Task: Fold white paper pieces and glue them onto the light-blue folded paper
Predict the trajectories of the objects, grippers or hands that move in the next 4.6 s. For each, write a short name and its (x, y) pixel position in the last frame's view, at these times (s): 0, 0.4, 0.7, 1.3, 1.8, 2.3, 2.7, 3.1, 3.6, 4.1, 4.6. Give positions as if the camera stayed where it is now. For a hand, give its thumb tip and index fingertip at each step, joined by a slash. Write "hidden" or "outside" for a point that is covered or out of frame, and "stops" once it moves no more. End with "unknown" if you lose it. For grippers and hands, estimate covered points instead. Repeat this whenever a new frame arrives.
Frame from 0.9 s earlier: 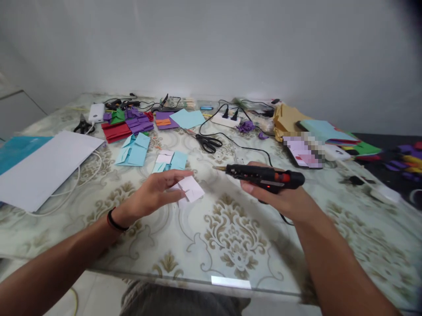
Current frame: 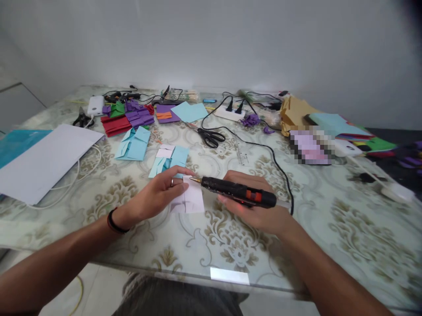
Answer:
black hot glue gun: (237, 192) (229, 193) (227, 193) (226, 192) (229, 191) (232, 190) (233, 190) (225, 192) (223, 193) (223, 192) (220, 189)
left hand: (190, 184)/(193, 180) (188, 184)/(186, 180) (188, 186)/(186, 182) (189, 187)/(186, 181) (189, 186)/(184, 181) (186, 182)/(181, 177) (184, 177)/(178, 173) (185, 180)/(181, 177) (182, 178)/(190, 177) (182, 179)/(192, 181) (186, 192)/(197, 179)
right hand: (218, 195)/(232, 202) (212, 194)/(227, 203) (212, 196)/(226, 203) (214, 195)/(230, 203) (216, 193)/(228, 201) (219, 193)/(231, 202) (220, 192)/(233, 201) (210, 194)/(222, 201) (210, 196)/(223, 203) (211, 196)/(227, 204) (209, 194)/(221, 202)

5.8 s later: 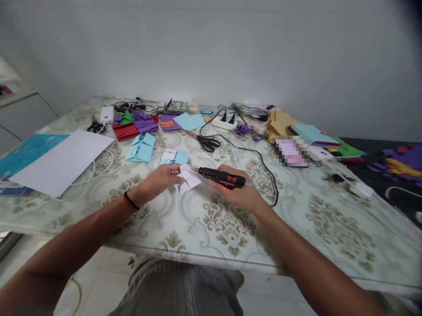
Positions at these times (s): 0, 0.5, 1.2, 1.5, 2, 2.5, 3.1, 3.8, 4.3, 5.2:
black hot glue gun: (222, 177) (227, 167) (224, 169) stops
small folded white paper: (187, 179) (188, 182) (199, 195) (200, 195) (196, 198) (195, 199) (194, 195) (195, 196) (194, 194) (197, 198)
left hand: (187, 183)/(190, 176) (188, 183)/(183, 172) (195, 196)/(200, 187) (197, 194)/(203, 191) (196, 190)/(192, 199) (198, 193)/(192, 202) (197, 192)/(195, 199) (195, 192)/(194, 197) (195, 188)/(190, 196) (197, 190)/(191, 202)
right hand: (208, 181)/(218, 185) (223, 176)/(227, 171) (199, 186)/(208, 193) (201, 188)/(208, 194) (198, 190)/(202, 196) (201, 191)/(206, 197) (199, 194)/(202, 197) (203, 193)/(204, 195) (203, 190)/(205, 193) (199, 194)/(204, 198)

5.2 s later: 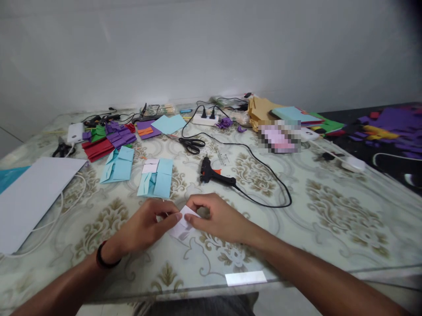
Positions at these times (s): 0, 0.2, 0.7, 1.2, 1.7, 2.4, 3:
small folded white paper: (184, 222) (184, 217) (186, 218) (187, 223) (186, 224) (185, 220) (183, 207)
left hand: (182, 213)/(179, 228) (182, 210)/(179, 220) (180, 210)/(172, 220) (184, 215)/(178, 225) (185, 214)/(180, 221) (179, 205)/(174, 214) (181, 206)/(178, 217)
right hand: (186, 216)/(193, 220) (186, 220)/(194, 221) (186, 215)/(190, 218) (185, 215)/(188, 219) (188, 225)/(194, 226) (184, 217)/(191, 223) (187, 210)/(195, 214)

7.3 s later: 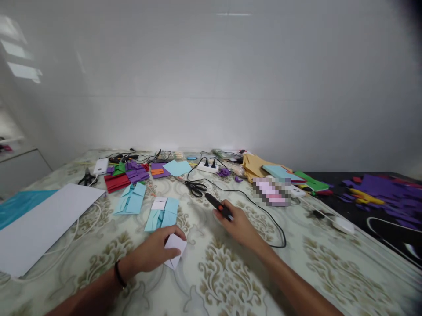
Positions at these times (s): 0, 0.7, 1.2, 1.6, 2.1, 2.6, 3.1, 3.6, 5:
black hot glue gun: (219, 207) (219, 228) (206, 240) (204, 242) (205, 242) (205, 242) (207, 241) stops
small folded white paper: (175, 250) (177, 247) (173, 249) (172, 250) (173, 250) (172, 250) (171, 248) (170, 245) (167, 240)
left hand: (176, 253)/(184, 241) (185, 232)/(176, 234) (179, 243)/(179, 231) (176, 242)/(180, 229) (177, 244)/(180, 230) (176, 243)/(180, 230) (175, 242)/(179, 228) (175, 238)/(177, 227) (174, 229)/(172, 219)
right hand: (215, 210)/(219, 214) (207, 231)/(216, 238) (198, 244)/(210, 251) (197, 247)/(210, 254) (198, 248)/(210, 255) (200, 250)/(209, 254) (200, 246)/(209, 253) stops

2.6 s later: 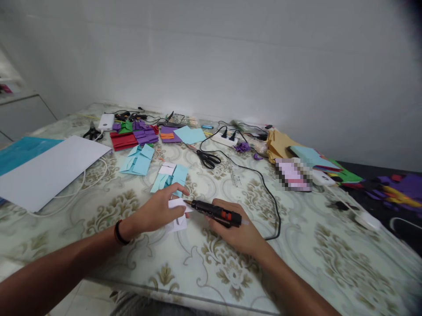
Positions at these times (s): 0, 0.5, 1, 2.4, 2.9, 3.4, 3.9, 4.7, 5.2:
small folded white paper: (178, 214) (177, 212) (176, 209) stops
left hand: (182, 208)/(188, 197) (181, 207)/(187, 195) (182, 203)/(185, 193) (183, 195)/(180, 185) stops

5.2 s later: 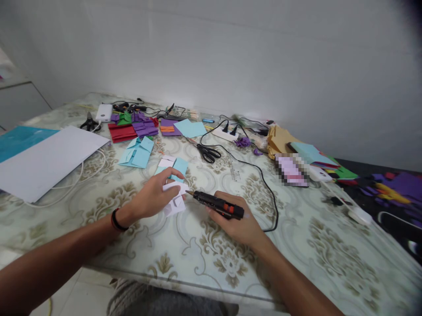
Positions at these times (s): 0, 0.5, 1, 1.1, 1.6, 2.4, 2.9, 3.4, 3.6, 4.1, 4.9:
black hot glue gun: (218, 205) (228, 194) (226, 186) (224, 185) (229, 188) stops
small folded white paper: (175, 198) (175, 198) (178, 200) (180, 198) (187, 199) (185, 203) (189, 196) (187, 198) (187, 201) (190, 201) (194, 196)
left hand: (183, 189)/(182, 180) (181, 187)/(179, 174) (182, 193)/(183, 176) (185, 194)/(186, 175) (190, 197)/(188, 177) (185, 197)/(191, 180) (191, 192)/(187, 194) (190, 193)/(182, 199) (190, 197)/(182, 201) (190, 190)/(189, 192) (169, 165)/(166, 175)
right hand: (207, 207)/(218, 216) (216, 196)/(228, 204) (224, 194)/(228, 183) (228, 187)/(229, 179) (197, 195)/(191, 202) (192, 197)/(191, 205) (195, 192)/(194, 199) (192, 195)/(196, 203) (192, 196)/(194, 201) (196, 193)/(201, 201) (199, 188)/(202, 196)

